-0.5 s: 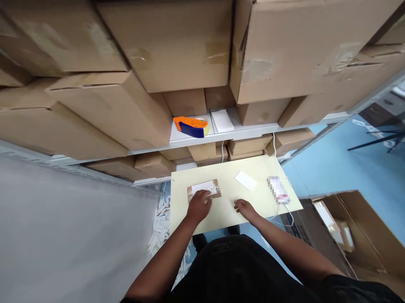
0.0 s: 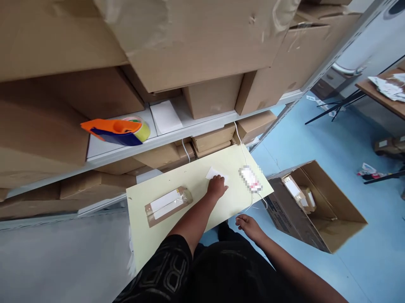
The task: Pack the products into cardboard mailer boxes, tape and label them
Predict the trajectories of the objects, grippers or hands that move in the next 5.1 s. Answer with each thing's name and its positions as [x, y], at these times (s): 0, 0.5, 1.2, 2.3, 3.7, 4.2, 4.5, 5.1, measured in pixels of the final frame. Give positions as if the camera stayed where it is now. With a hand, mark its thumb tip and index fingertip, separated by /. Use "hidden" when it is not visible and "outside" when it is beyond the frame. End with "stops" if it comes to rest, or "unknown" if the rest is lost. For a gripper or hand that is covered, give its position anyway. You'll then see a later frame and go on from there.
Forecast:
white shipping label: [217, 176] [217, 176] [219, 180] [233, 195] [221, 189] [175, 218] [147, 277] [139, 251]
left hand: [226, 187]/[224, 183] [217, 187]/[219, 188] [213, 175]/[212, 173] [219, 190]/[223, 179] [210, 192]/[211, 193] [136, 256]/[145, 244] outside/[112, 297] outside
right hand: [236, 219]/[236, 223] [237, 208]/[236, 212] [230, 203]/[229, 206] [239, 192]/[241, 197] [237, 198]/[236, 190] [144, 249]/[151, 241] outside/[107, 279] outside/[117, 273]

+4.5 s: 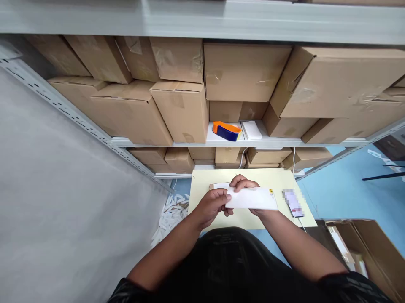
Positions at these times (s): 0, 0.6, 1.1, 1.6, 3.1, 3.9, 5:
white shipping label: [251, 199] [254, 184] [258, 193] [247, 190] [221, 199] [219, 197] [226, 193]
left hand: [230, 191]/[231, 201] [232, 194]/[232, 196] [231, 200]/[233, 203] [236, 203]/[235, 208] [191, 214]/[193, 216] [183, 209]/[182, 208] [215, 197]/[214, 200]
right hand: [248, 191]/[237, 188] [244, 190]/[242, 188] [249, 201]/[245, 199] [249, 197]/[248, 195] [231, 188]/[231, 193] [222, 190]/[224, 192] [237, 195]/[239, 204]

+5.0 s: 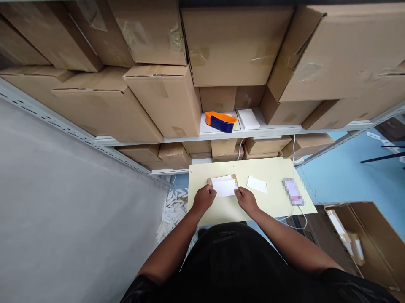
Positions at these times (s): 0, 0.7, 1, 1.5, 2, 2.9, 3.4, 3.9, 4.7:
small brown cardboard mailer box: [222, 183] [222, 183] [222, 183] [221, 185] [224, 182] [279, 202] [379, 236] outside outside
white shipping label: [224, 188] [222, 184] [221, 183] [222, 184] [233, 180] [290, 206] [400, 245] outside outside
left hand: [213, 192]/[212, 195] [213, 187]/[212, 184] [224, 195]/[223, 182] [212, 195]/[206, 186] [226, 194]/[220, 187] [279, 219]/[273, 200] [384, 251]/[372, 223] outside [396, 236]/[392, 234]
right hand: [235, 189]/[238, 197] [233, 185]/[235, 180] [226, 192]/[225, 179] [237, 190]/[241, 182] [244, 190]/[244, 179] [304, 230]/[310, 216] outside outside outside

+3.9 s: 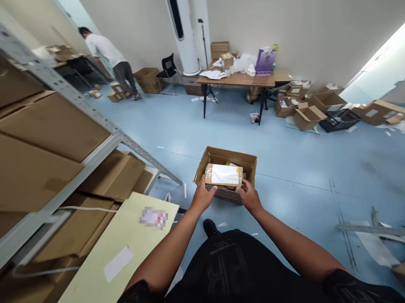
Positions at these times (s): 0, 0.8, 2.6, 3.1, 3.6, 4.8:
small brown cardboard mailer box: [224, 175] [205, 171] hidden hidden hidden hidden
white shipping label: [225, 174] [205, 169] hidden hidden hidden hidden
left hand: [216, 184]/[208, 172] [198, 189]/[199, 187] unknown
right hand: [240, 185]/[241, 177] [228, 184]/[227, 186] outside outside unknown

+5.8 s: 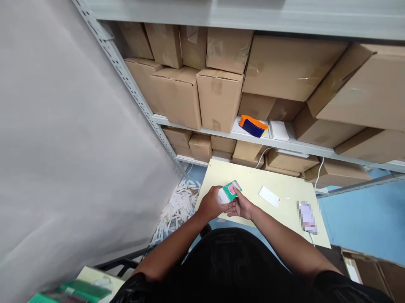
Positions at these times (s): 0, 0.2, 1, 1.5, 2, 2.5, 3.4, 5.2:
green and pink product box: [230, 193] [224, 189] [234, 183] [232, 184] [231, 183] [232, 183] [231, 183] [250, 180]
white pump bottle: hidden hidden hidden hidden [231, 186] [231, 186] [236, 176] [262, 176]
left hand: [227, 205]/[224, 189] [220, 198]/[222, 185] [231, 187]/[231, 183] [231, 190]/[233, 179] [223, 189]/[224, 177] [231, 190]/[229, 183] [235, 182]/[235, 170] unknown
right hand: [234, 188]/[228, 201] [230, 193]/[234, 195] [234, 196]/[234, 182] [233, 192]/[234, 181] [232, 187]/[236, 179] [236, 194]/[236, 179] [230, 195]/[232, 183] [271, 190]/[260, 185]

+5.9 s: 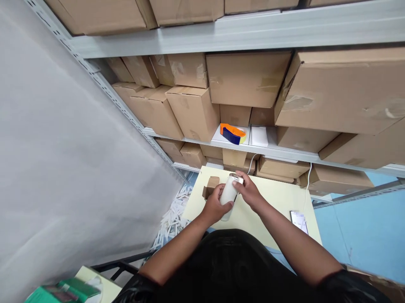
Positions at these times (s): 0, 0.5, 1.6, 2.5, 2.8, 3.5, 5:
green and pink product box: [211, 190] [206, 192] [209, 191] [211, 191] [212, 192] [213, 195] [202, 169]
white pump bottle: [230, 194] [223, 188] [212, 194] hidden hidden hidden hidden
left hand: [232, 202]/[227, 186] [206, 191]/[203, 192] [207, 193]/[204, 196] [209, 194]/[211, 189] [209, 200]/[212, 195] [210, 204]/[210, 189] [187, 210]/[190, 208]
right hand: [235, 180]/[236, 172] [227, 175]/[236, 170] [210, 202]/[215, 188] [216, 201]/[217, 196] [217, 201]/[219, 197] [220, 203]/[221, 196] [232, 145]/[235, 140]

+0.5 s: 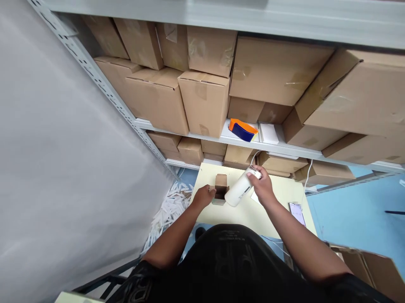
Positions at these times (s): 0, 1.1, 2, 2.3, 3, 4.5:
green and pink product box: [220, 192] [223, 191] [226, 191] [227, 192] [224, 194] [212, 168]
white pump bottle: [242, 187] [224, 193] hidden hidden hidden hidden
left hand: [215, 190]/[212, 192] [217, 192]/[214, 196] [221, 193]/[222, 188] [221, 200]/[223, 194] [220, 203]/[217, 188] [194, 212]/[197, 209]
right hand: [247, 173]/[252, 167] [222, 201]/[226, 187] [228, 200]/[228, 195] [230, 200]/[230, 195] [231, 202]/[230, 194] [245, 142]/[247, 137]

